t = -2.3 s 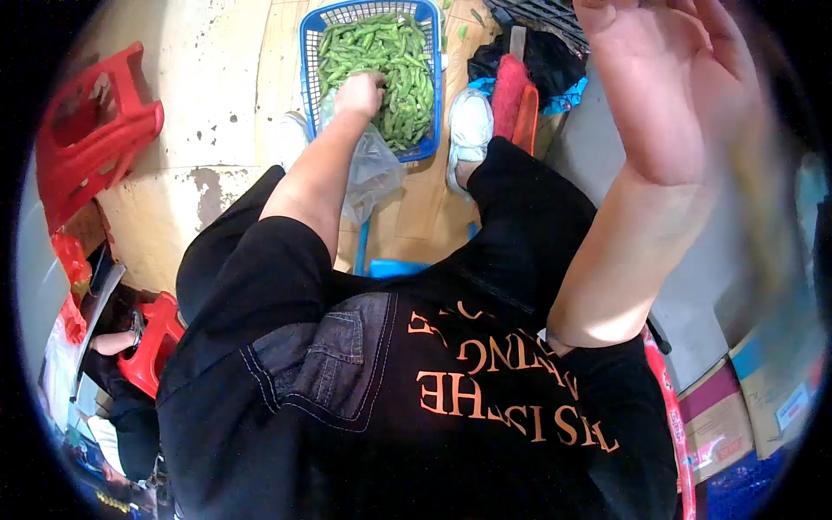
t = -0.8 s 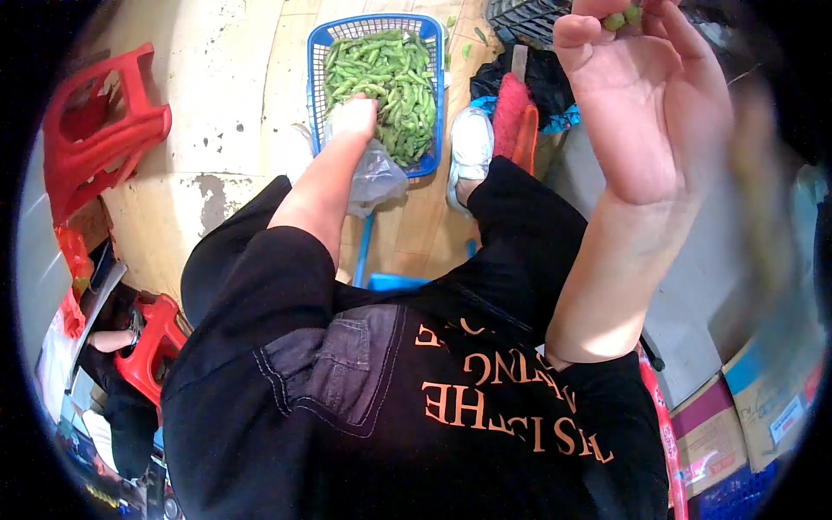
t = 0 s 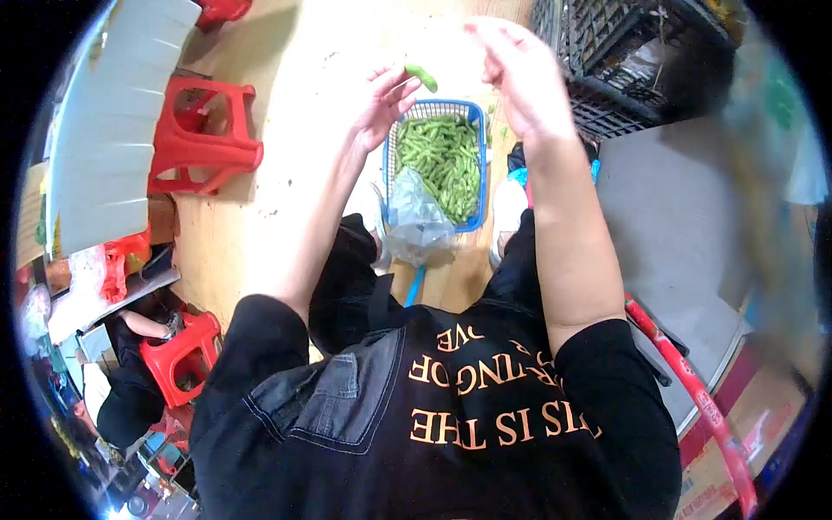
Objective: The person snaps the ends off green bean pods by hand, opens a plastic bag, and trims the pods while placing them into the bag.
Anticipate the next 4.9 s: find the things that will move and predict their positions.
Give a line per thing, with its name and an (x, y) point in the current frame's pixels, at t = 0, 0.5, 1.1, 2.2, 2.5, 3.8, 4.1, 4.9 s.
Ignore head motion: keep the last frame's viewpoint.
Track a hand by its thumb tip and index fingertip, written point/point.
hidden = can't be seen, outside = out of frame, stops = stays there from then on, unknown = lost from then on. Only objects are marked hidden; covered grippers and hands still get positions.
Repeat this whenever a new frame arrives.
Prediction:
green bean pod: (421, 77) (440, 71) (442, 75) (447, 89) hidden (441, 76) (443, 75) (434, 74)
left hand: (397, 68)/(397, 68) (411, 69)/(413, 63) (429, 83)/(435, 82) (440, 95)/(442, 97) (437, 87)/(446, 97) (432, 80)/(442, 83) (434, 81)/(445, 76) (428, 79)/(433, 92)
right hand: (483, 30)/(466, 28) (458, 86)/(465, 80) (450, 78)/(459, 73) (450, 93)/(462, 95) (445, 79)/(456, 88) (446, 68)/(448, 92) (450, 67)/(460, 90) (447, 84)/(447, 67)

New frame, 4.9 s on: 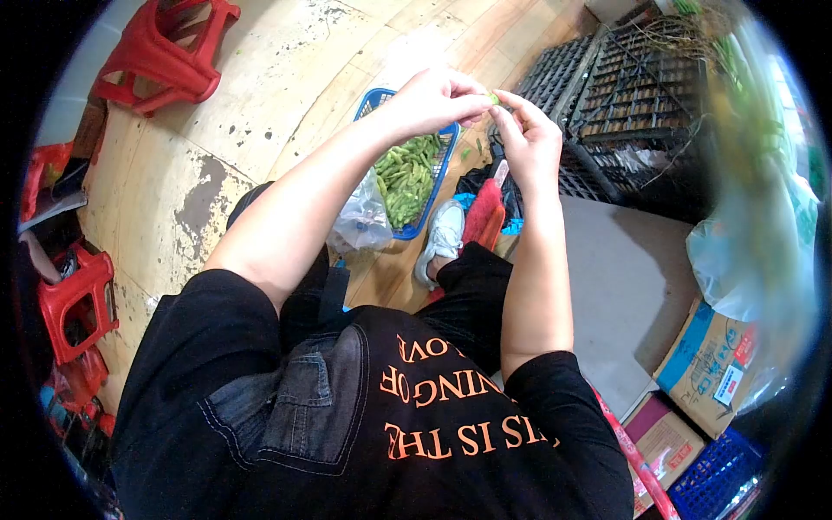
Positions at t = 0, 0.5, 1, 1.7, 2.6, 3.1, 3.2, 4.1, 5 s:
green bean pod: (491, 99) (496, 97) (492, 102) (502, 108) (427, 226) hidden hidden hidden hidden
left hand: (489, 103)/(482, 116) (493, 109)/(494, 115) (490, 113)/(489, 109) (495, 118)/(493, 116) (426, 247)/(424, 250) (401, 274)/(394, 274) (398, 272)/(395, 271) (397, 267)/(391, 264) (397, 251)/(400, 232)
right hand: (496, 114)/(502, 97) (503, 105)/(497, 98) (502, 104)/(495, 98) (515, 98)/(505, 109) (436, 221)/(434, 233) (409, 254)/(413, 251) (407, 255)/(412, 252) (404, 256)/(406, 249) (386, 248)/(390, 232)

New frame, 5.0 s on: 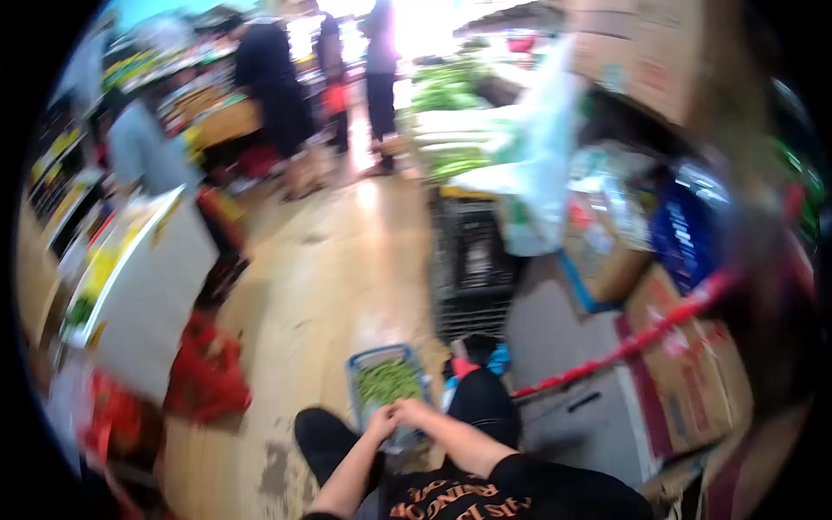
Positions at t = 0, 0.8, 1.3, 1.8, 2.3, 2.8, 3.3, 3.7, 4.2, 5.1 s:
left hand: (400, 416)/(398, 408) (392, 405)/(389, 402) (386, 398)/(386, 396) (385, 395)/(380, 391) (384, 396)/(378, 394) (387, 397)/(385, 397) (386, 398)/(387, 397) (397, 396)/(396, 390) (394, 390)/(391, 383) (387, 387)/(387, 383)
right hand: (392, 418)/(392, 411) (398, 399)/(397, 395) (402, 386)/(399, 389) (394, 390)/(390, 395) (390, 404)/(394, 402) (391, 404)/(396, 400) (408, 392)/(411, 390) (415, 389)/(417, 390) (403, 385)/(401, 385) (397, 390)/(396, 388)

